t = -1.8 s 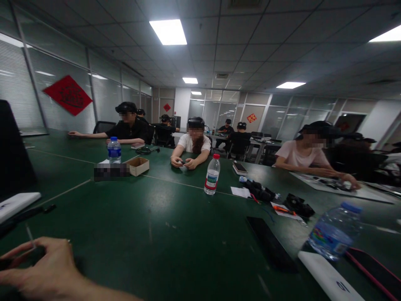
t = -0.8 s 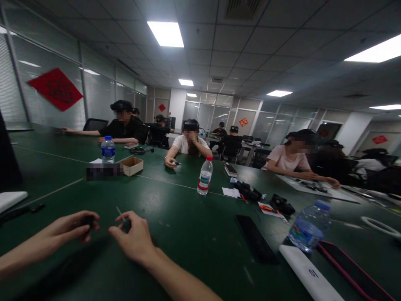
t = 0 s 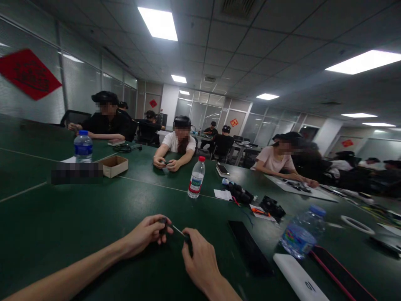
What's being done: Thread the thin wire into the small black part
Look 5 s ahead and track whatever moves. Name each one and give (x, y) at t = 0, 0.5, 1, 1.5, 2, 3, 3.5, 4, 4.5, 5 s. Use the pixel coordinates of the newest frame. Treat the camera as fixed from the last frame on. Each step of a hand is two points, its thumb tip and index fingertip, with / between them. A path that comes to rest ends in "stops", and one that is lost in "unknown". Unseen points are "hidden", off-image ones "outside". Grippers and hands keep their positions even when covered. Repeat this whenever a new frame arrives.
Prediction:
thin screwdriver with black handle: (184, 236) (182, 235) (180, 240) (180, 239) (180, 241) (183, 239) (179, 244) (180, 243) (179, 244) (185, 236)
left hand: (168, 223)/(171, 222) (163, 224)/(170, 213) (164, 223)/(169, 212) (164, 221)/(169, 211) (165, 220)/(169, 211) (167, 227)/(171, 220) (167, 223)/(169, 221) (167, 225)/(168, 226) (166, 225)/(168, 224) (167, 228)/(169, 227)
right hand: (187, 242)/(182, 234) (182, 241)/(179, 232) (182, 245)/(178, 235) (182, 245)/(178, 235) (182, 245)/(178, 238) (184, 240)/(181, 242) (180, 245)/(180, 249) (182, 242)/(182, 247) (180, 245)/(181, 251) (184, 238)/(183, 244)

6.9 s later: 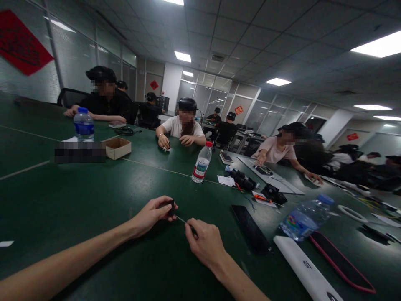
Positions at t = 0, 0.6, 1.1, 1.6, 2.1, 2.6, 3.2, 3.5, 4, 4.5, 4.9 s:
thin screwdriver with black handle: (187, 223) (188, 223) (187, 223) (222, 200) (252, 212) (254, 211) (253, 214) (262, 222) (261, 221) (261, 216) (215, 212)
right hand: (188, 225)/(188, 229) (189, 223)/(189, 228) (187, 225)/(188, 229) (216, 203)/(221, 209) (241, 223)/(250, 219) (242, 220)/(251, 218) (243, 220)/(253, 219) (260, 239)/(263, 231) (264, 240)/(265, 233) (258, 223)/(262, 224) (210, 220)/(216, 220)

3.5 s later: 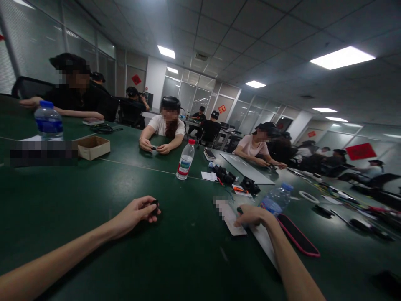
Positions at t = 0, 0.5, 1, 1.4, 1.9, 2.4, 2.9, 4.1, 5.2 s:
thin screwdriver with black handle: (239, 209) (237, 209) (238, 204) (197, 204) (170, 214) stops
left hand: (157, 203)/(159, 204) (157, 204)/(160, 205) (157, 204)/(160, 205) (157, 203)/(159, 202) (155, 201)/(159, 197) (155, 202)/(159, 196) (157, 202)/(160, 199) stops
right hand: (237, 225)/(239, 217) (240, 224)/(240, 219) (235, 211)/(238, 211) (192, 213)/(198, 212) (171, 217)/(170, 217) (171, 219)/(169, 222) (171, 219)/(170, 222) (169, 219)/(169, 223) (172, 216)/(171, 222)

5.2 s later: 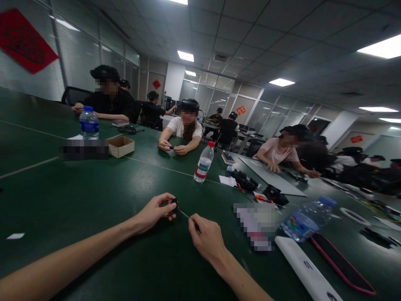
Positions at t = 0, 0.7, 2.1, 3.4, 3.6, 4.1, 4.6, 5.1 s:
left hand: (177, 204)/(177, 201) (176, 206)/(178, 201) (177, 203)/(177, 205) (179, 206)/(177, 210) (179, 206)/(179, 210) (177, 202)/(180, 199) (177, 205)/(181, 201) (178, 206)/(179, 209)

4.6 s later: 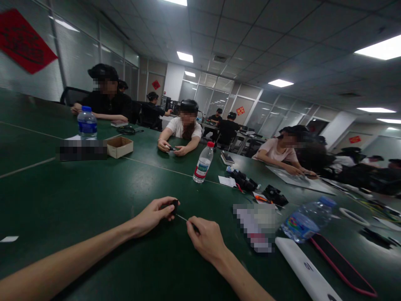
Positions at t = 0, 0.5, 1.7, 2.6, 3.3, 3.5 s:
left hand: (176, 206)/(180, 202) (177, 207)/(178, 210) stops

